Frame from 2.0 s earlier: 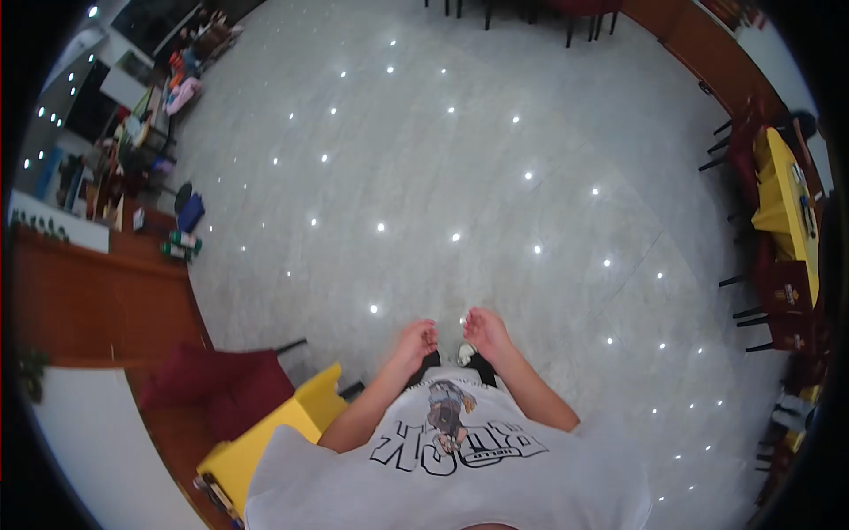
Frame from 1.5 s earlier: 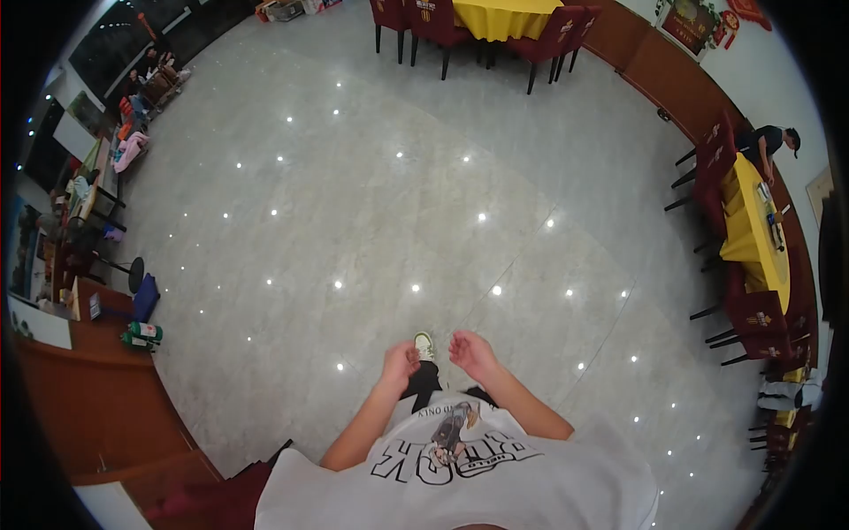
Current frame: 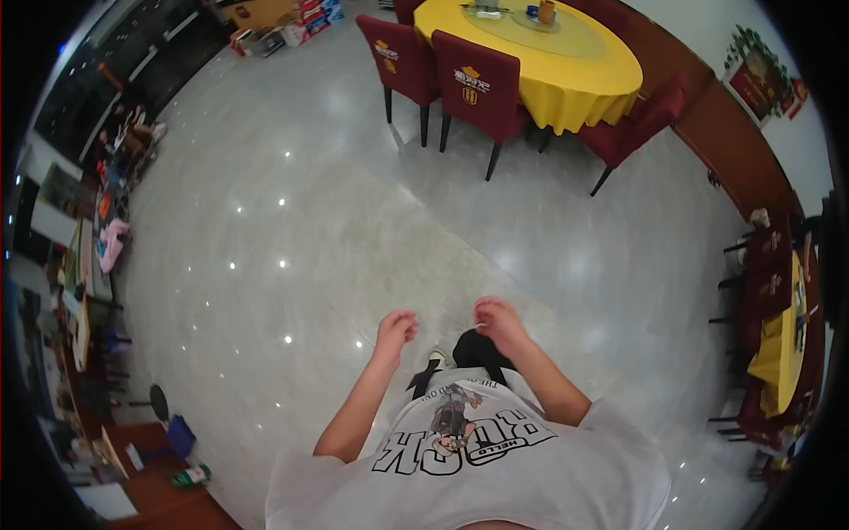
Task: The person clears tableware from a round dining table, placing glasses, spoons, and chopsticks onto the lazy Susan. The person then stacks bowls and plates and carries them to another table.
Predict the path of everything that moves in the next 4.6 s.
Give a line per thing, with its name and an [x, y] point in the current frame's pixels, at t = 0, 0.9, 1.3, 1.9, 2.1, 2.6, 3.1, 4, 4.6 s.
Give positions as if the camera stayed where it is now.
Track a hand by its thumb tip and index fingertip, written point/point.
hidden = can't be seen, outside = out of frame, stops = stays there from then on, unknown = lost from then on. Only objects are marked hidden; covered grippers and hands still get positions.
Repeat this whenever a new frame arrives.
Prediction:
left hand: [410, 320]/[414, 316] [317, 147]/[319, 147] [306, 66]/[308, 66] [301, 40]/[302, 41] [307, 39]/[308, 40] [338, 8]/[340, 9] outside outside/[485, 1] [484, 2]/[485, 6]
right hand: [481, 308]/[479, 306] [344, 89]/[344, 89] [340, 57]/[339, 55] [321, 29]/[320, 28] [324, 23]/[324, 23] [354, 9]/[354, 9] [394, 3]/[394, 3] outside/[492, 3] [493, 6]/[494, 10]

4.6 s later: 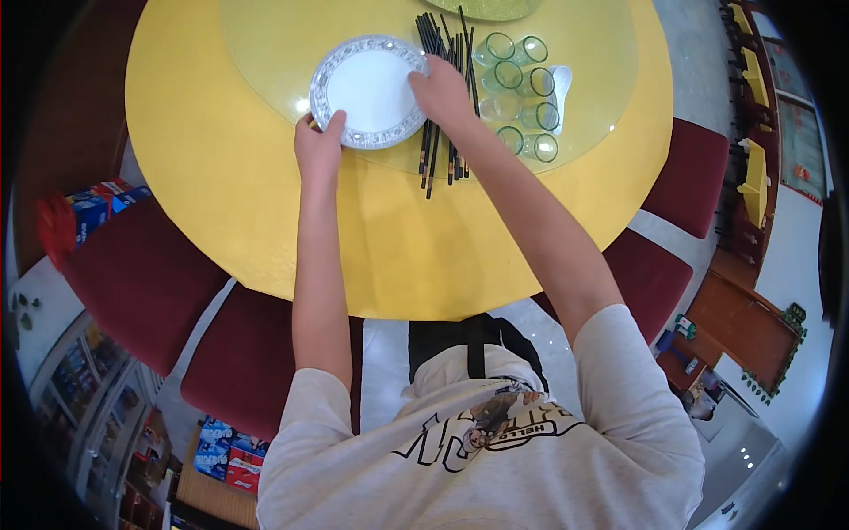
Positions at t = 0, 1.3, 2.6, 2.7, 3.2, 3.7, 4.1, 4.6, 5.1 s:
stack of white plates with patterned rims: [370, 91] [433, 299] [632, 424] [642, 414] [673, 398] [717, 352] [735, 317] [744, 296] [759, 256]
left hand: [346, 113]/[320, 114] [388, 309]/[366, 274] [633, 418]/[634, 404] [645, 409]/[644, 396] [677, 392]/[676, 381] [718, 349]/[718, 338] [736, 312]/[735, 304] [747, 293]/[745, 287] [759, 252]/[757, 246]
right hand: [414, 74]/[419, 73] [458, 280]/[459, 232] [633, 428]/[631, 416] [641, 416]/[640, 407] [670, 403]/[668, 399] [717, 352]/[716, 343] [735, 320]/[733, 313] [742, 300]/[739, 298] [759, 258]/[756, 253]

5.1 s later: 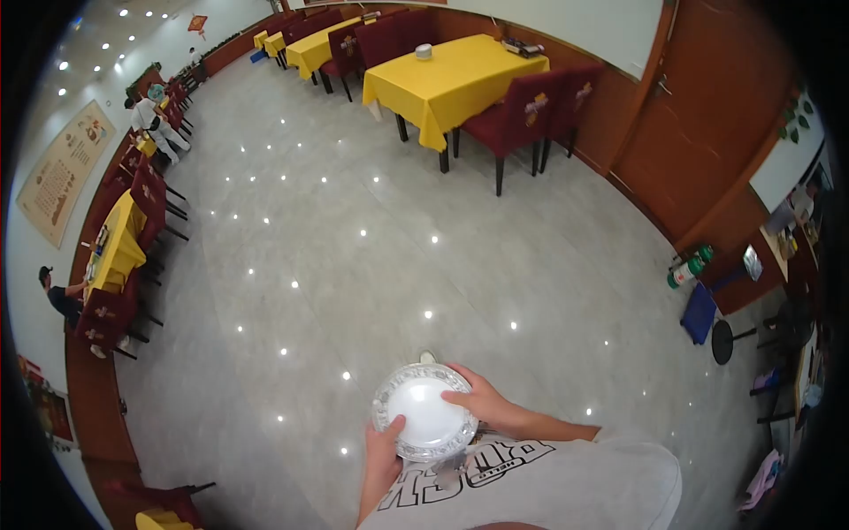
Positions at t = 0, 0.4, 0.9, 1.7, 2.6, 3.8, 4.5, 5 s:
stack of white plates with patterned rims: [426, 412] [400, 179] [382, 76] [381, 51] [419, 57] [434, 48] [431, 50] hidden
left hand: [406, 422]/[397, 406] [390, 229]/[387, 225] [371, 123]/[364, 127] [373, 77]/[373, 81] [412, 76]/[413, 79] [432, 66]/[430, 68] [396, 92]/[398, 94] [358, 134]/[357, 138]
right hand: [443, 399]/[443, 372] [430, 219]/[443, 211] [395, 105]/[397, 107] [392, 73]/[398, 81] [424, 77]/[432, 82] [443, 68]/[451, 70] [392, 106]/[392, 107] [326, 150]/[325, 151]

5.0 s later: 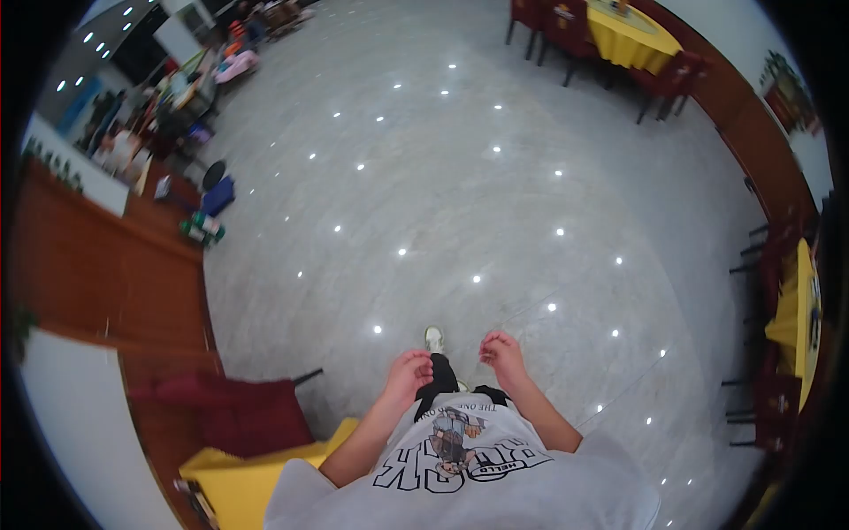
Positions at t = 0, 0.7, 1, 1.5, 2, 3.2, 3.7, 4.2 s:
left hand: [424, 359]/[426, 355] [445, 154]/[447, 152] [494, 100]/[496, 101] [430, 75]/[430, 75] [451, 1]/[452, 1] outside outside outside
right hand: [487, 345]/[488, 342] [519, 180]/[523, 173] [518, 121]/[523, 116] [466, 39]/[468, 36] [492, 21]/[495, 19] outside outside outside

